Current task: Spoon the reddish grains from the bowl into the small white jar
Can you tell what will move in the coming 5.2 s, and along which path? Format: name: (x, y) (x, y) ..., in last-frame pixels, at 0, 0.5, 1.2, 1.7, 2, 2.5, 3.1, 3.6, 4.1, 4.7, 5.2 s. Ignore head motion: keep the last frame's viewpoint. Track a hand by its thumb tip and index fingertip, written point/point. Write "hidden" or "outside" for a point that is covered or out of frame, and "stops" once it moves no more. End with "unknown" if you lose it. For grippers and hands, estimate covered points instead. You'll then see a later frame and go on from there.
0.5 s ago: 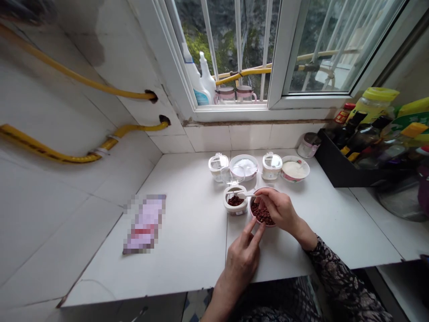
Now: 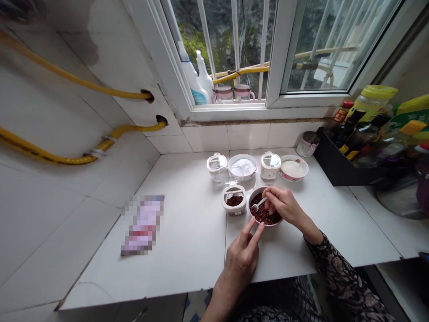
small white plastic spoon: (259, 204) (261, 202) (261, 198) (247, 197) (262, 198) (259, 203) (261, 200) (258, 189) (260, 194) (260, 203) (261, 201)
right hand: (263, 192)/(264, 200) (266, 192)/(265, 199) (269, 184)/(270, 190) (259, 196)/(253, 198) (268, 188)/(266, 195) (263, 191)/(263, 198) (267, 186)/(268, 192) (270, 181)/(266, 185) (270, 187)/(265, 192) (265, 190)/(265, 198) (266, 190)/(266, 196)

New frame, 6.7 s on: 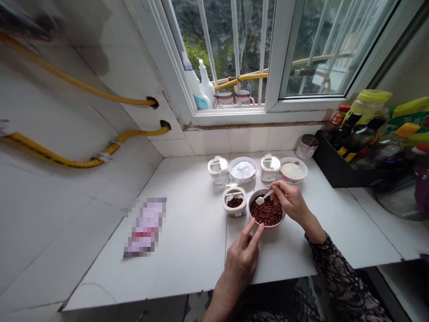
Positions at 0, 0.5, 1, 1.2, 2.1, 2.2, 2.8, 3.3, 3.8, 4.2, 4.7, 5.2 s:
small white plastic spoon: (264, 197) (264, 201) (263, 203) (263, 203) (242, 201) (246, 196) (261, 201) stops
right hand: (271, 186)/(268, 192) (270, 187)/(268, 194) (267, 190)/(267, 197) (267, 189)/(267, 196) (251, 200)/(246, 201) (260, 193)/(254, 195) (265, 188)/(265, 196) (269, 186)/(267, 191) (264, 191)/(264, 198) (267, 187)/(267, 192) stops

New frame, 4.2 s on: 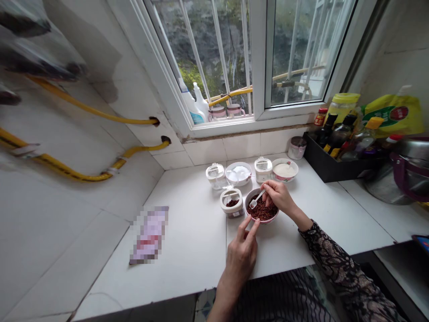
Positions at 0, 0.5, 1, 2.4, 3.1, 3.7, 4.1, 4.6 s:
small white plastic spoon: (257, 199) (257, 199) (256, 199) (257, 199) (254, 204) (254, 193) (241, 195) (255, 201)
right hand: (261, 185)/(261, 191) (261, 185)/(261, 191) (260, 184)/(261, 189) (261, 186)/(261, 191) (259, 191)/(258, 197) (261, 181)/(261, 185) (254, 191)/(248, 194) (259, 191)/(257, 197)

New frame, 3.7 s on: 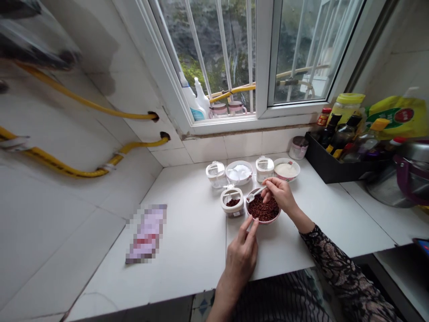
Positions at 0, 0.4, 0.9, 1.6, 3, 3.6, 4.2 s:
small white plastic spoon: (256, 193) (243, 195) (256, 201) (258, 199) (255, 192) (256, 199) (255, 203)
right hand: (263, 180)/(262, 185) (257, 191)/(250, 194) (260, 191)/(258, 197) (262, 189)/(261, 194) (265, 184)/(260, 188) (260, 188)/(260, 193) (260, 190)/(259, 196)

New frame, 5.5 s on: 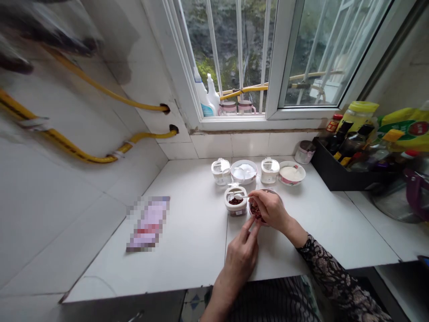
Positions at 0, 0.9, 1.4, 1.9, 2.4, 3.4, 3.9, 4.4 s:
small white plastic spoon: (243, 197) (261, 199) (260, 196) (244, 197) (260, 199) (260, 199) (258, 190) (262, 199)
right hand: (253, 197)/(248, 198) (268, 187)/(267, 192) (269, 183)/(267, 188) (258, 201)/(249, 201) (266, 190)/(263, 196) (267, 188)/(265, 193) (269, 181)/(266, 185) (268, 189)/(265, 195)

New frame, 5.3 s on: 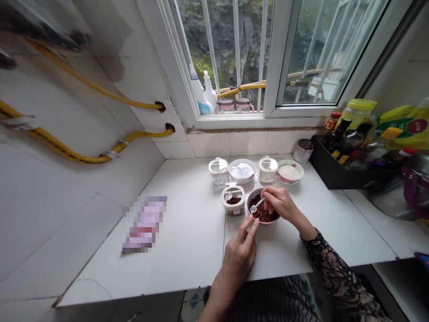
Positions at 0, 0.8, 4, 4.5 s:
right hand: (262, 193)/(262, 199) (264, 191)/(263, 196) (264, 189)/(263, 194) (266, 186)/(265, 190)

